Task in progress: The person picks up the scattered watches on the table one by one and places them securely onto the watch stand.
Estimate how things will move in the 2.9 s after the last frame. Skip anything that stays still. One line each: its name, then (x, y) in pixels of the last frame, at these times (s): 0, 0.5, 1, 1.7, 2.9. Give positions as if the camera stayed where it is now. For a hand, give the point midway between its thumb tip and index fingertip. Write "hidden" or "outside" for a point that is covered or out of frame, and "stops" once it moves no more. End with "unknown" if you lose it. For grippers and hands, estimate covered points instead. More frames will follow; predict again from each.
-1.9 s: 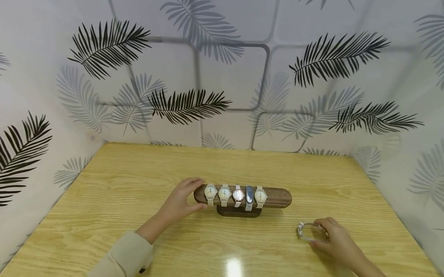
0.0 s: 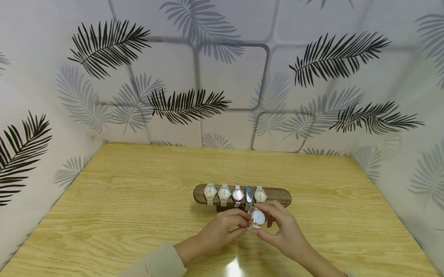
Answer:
silver wristwatch with white dial: (257, 218) (269, 223) (298, 217) (293, 198) (277, 197)
left hand: (248, 223) (236, 210) (210, 187) stops
right hand: (252, 212) (263, 215) (288, 210) (285, 193) (271, 192)

